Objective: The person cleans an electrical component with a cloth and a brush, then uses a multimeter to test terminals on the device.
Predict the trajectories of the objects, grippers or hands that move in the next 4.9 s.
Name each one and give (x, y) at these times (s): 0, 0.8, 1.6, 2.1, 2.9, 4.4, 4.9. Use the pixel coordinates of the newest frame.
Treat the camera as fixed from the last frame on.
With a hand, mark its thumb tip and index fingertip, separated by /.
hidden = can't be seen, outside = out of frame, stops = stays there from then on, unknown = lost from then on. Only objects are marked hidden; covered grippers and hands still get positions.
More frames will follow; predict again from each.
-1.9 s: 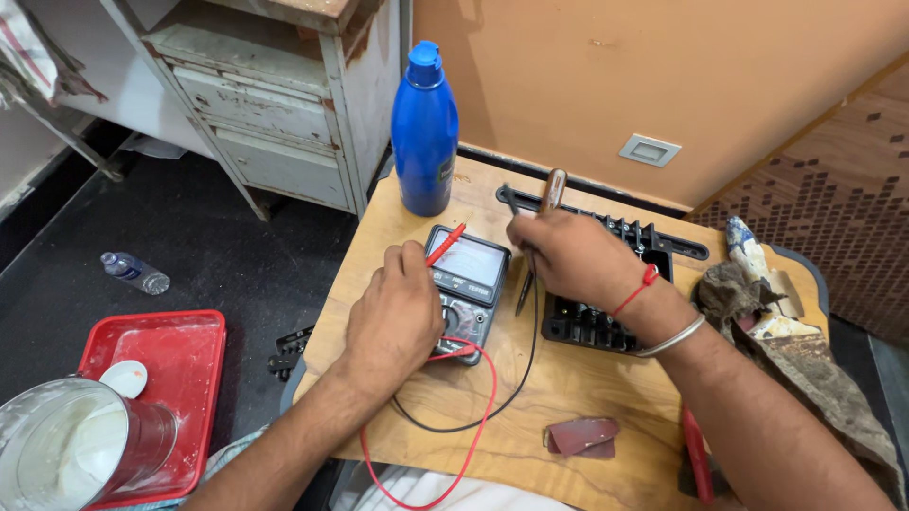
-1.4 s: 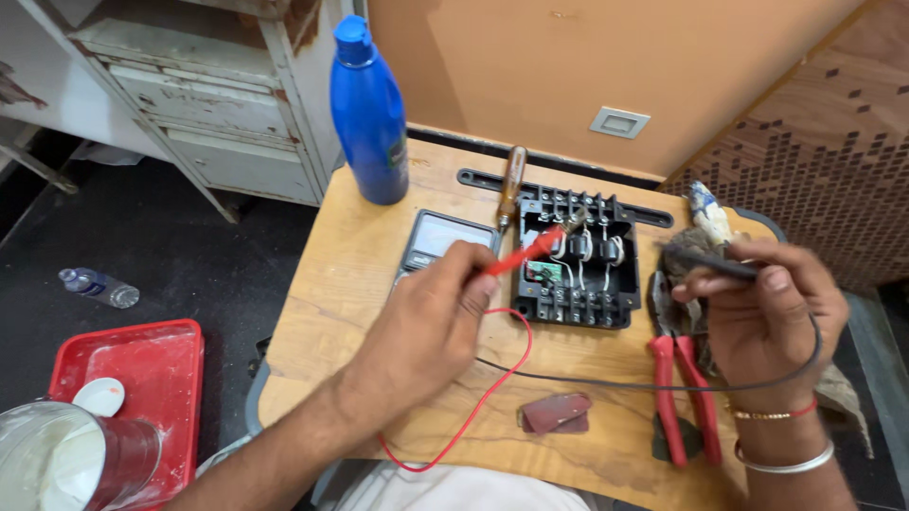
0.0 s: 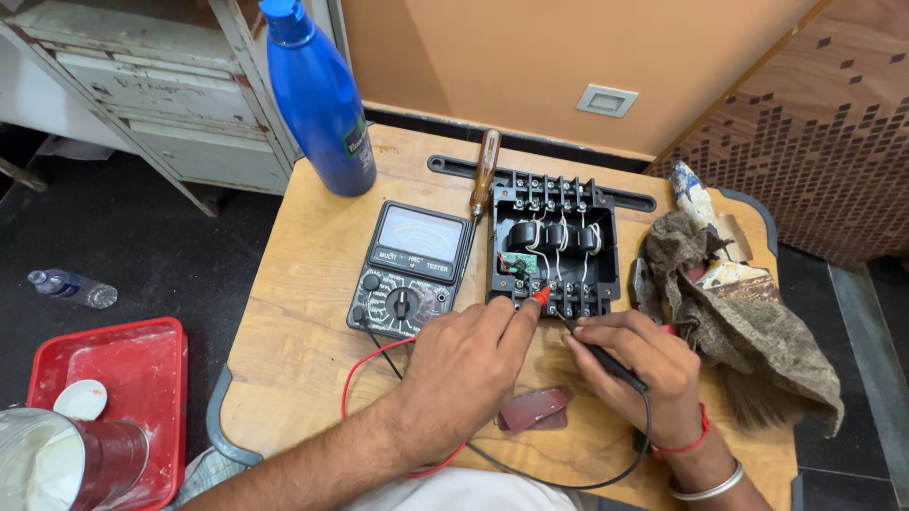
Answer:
red multimeter test probe: (537, 299) (541, 203) hidden hidden (560, 268) (592, 314) (668, 246)
black multimeter test probe: (608, 361) (612, 361) (608, 362) (607, 362) (628, 359) (630, 360) (556, 345)
left hand: (513, 347)/(529, 301) (520, 251)/(537, 204) (532, 226)/(535, 211) (535, 240)/(537, 220) (548, 346)/(548, 287) (628, 386)/(620, 349) (566, 403)/(569, 378)
right hand: (573, 338)/(583, 331) (574, 341)/(584, 333) (570, 346)/(580, 338) (570, 346)/(581, 336) (574, 357)/(610, 291) (568, 304)/(574, 271) (624, 216)/(619, 209)

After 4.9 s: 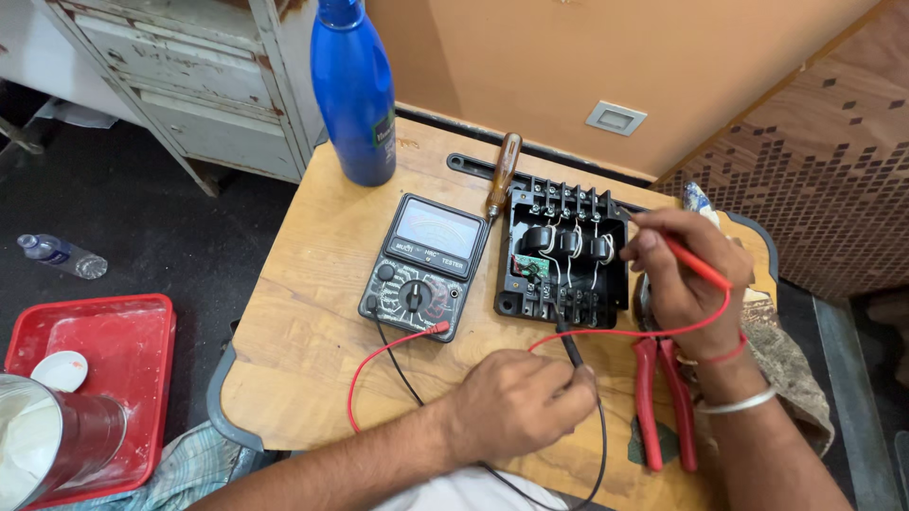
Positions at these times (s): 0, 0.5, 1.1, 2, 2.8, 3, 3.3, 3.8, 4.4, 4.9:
red multimeter test probe: (689, 260) (697, 193) (667, 188) (750, 221) (653, 172) (642, 165) (630, 164) (620, 163) (617, 164) (639, 147)
left hand: (577, 407)/(582, 383) (573, 401)/(577, 395) (568, 399)/(574, 387) (571, 386)/(569, 377) (578, 400)/(586, 370) (573, 407)/(597, 352) (578, 387)/(592, 350) (580, 376)/(591, 344) (573, 379)/(591, 344) (573, 381)/(590, 346)
right hand: (647, 227)/(642, 221) (710, 181)/(688, 184) (687, 176)/(668, 183) (764, 211)/(750, 226) (660, 155)/(653, 165) (649, 150)/(643, 160) (633, 150)/(627, 160) (619, 145)/(616, 159) (618, 147)/(614, 158) (648, 126)/(640, 135)

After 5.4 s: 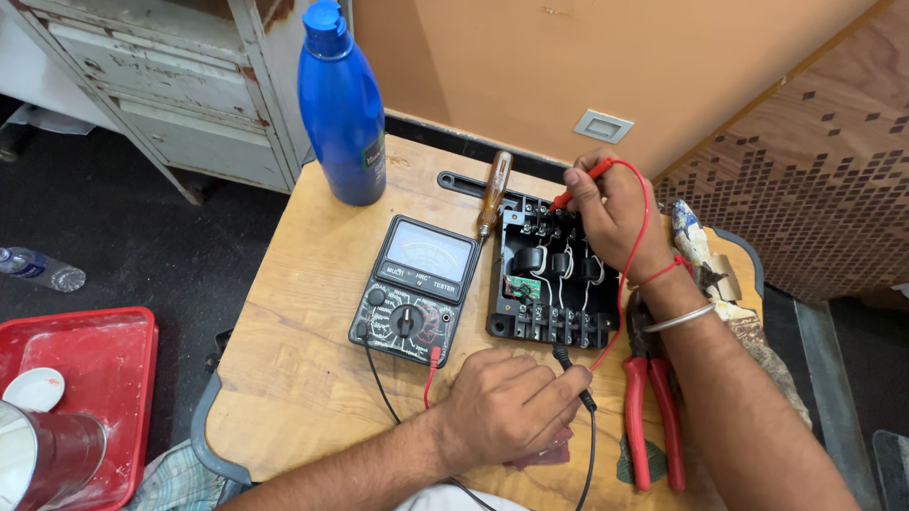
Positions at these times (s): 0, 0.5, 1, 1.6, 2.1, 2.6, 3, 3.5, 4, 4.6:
red multimeter test probe: (584, 182) (619, 193) (673, 198) (712, 223) (712, 241) (646, 191) (613, 207) (615, 207) (688, 188) (632, 199)
left hand: (561, 411)/(580, 373) (563, 408)/(581, 375) (567, 409)/(584, 376) (579, 435)/(593, 392) (570, 427)/(595, 386) (571, 435)/(587, 390) (559, 428)/(584, 385) (563, 422)/(583, 381) (560, 397)/(580, 377) (562, 405)/(583, 377)
right hand: (576, 172)/(578, 181) (609, 179)/(613, 189) (680, 178)/(674, 189) (714, 205)/(706, 216) (722, 216)/(709, 230) (645, 174)/(641, 187) (614, 185)/(613, 194) (606, 195)/(605, 202) (683, 168)/(675, 183) (625, 182)/(622, 195)

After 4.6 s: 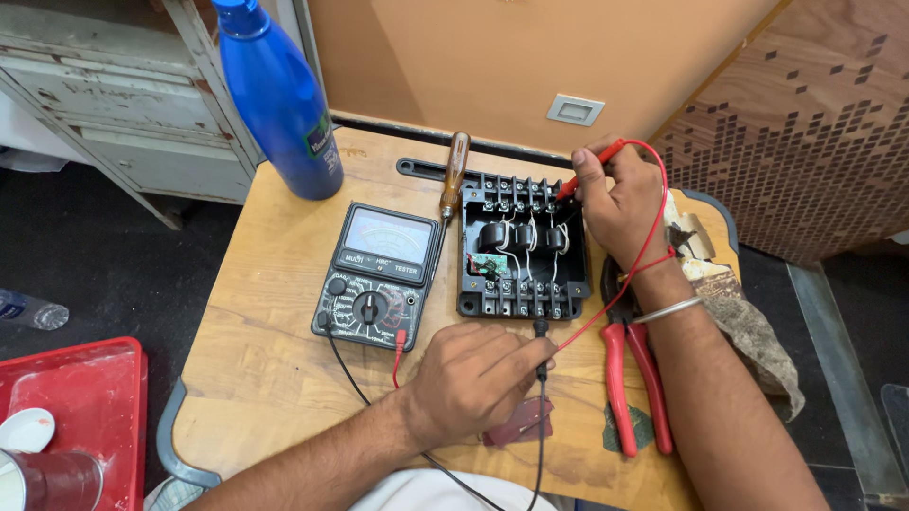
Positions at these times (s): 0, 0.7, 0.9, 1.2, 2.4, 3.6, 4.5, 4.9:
red multimeter test probe: (589, 169) (591, 168) (590, 168) (589, 170) (590, 169) (587, 160) (568, 172) (555, 180)
left hand: (532, 378)/(546, 346) (542, 400)/(561, 352) (539, 402)/(561, 355) (538, 399)/(559, 355) (538, 394)/(533, 351) (541, 398)/(535, 347) (547, 402)/(536, 350) (548, 405)/(538, 350)
right hand: (581, 152)/(580, 166) (581, 151)/(580, 165) (579, 152)/(579, 164) (580, 153)/(578, 166) (581, 150)/(580, 164) (580, 148)/(577, 154) (559, 159)/(556, 168) (543, 173)/(543, 178)

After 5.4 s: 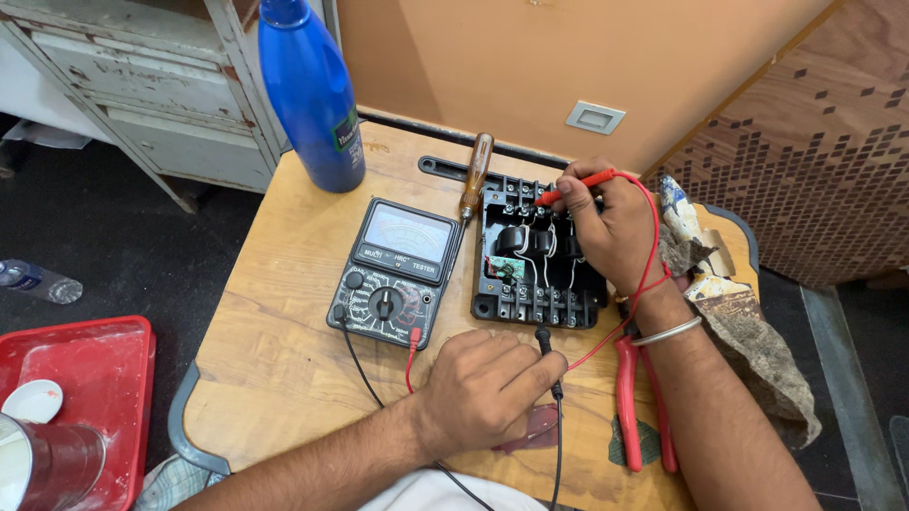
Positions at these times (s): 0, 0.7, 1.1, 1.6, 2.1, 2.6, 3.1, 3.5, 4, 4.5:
red multimeter test probe: (577, 187) (576, 189) (572, 190) (571, 191) (574, 194) (582, 189) (567, 195) (574, 195) (600, 183) (585, 189)
right hand: (566, 180)/(563, 183) (567, 180)/(563, 187) (562, 185)/(561, 187) (562, 184)/(559, 190) (571, 181)/(565, 189) (569, 181)/(565, 185) (557, 189)/(561, 190) (561, 184)/(561, 191) (592, 173)/(586, 179) (576, 179)/(571, 189)

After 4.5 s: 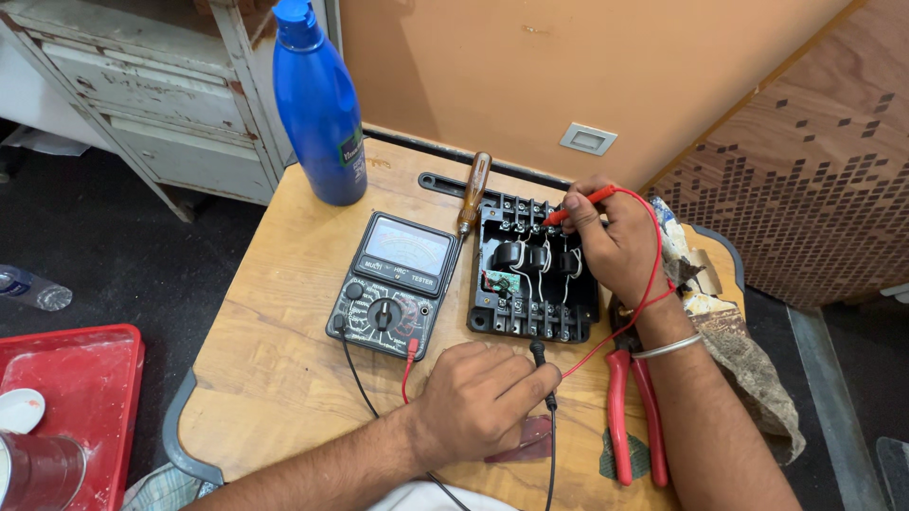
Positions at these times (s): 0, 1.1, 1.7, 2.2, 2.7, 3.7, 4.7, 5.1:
red multimeter test probe: (579, 206) (591, 203) (599, 204) (583, 205) (578, 204) (594, 198) (591, 202) (587, 205)
right hand: (572, 196)/(566, 205) (576, 191)/(579, 204) (580, 188)/(591, 207) (568, 196)/(574, 207) (561, 196)/(571, 204) (579, 184)/(584, 197) (576, 189)/(585, 204) (567, 195)/(578, 204)

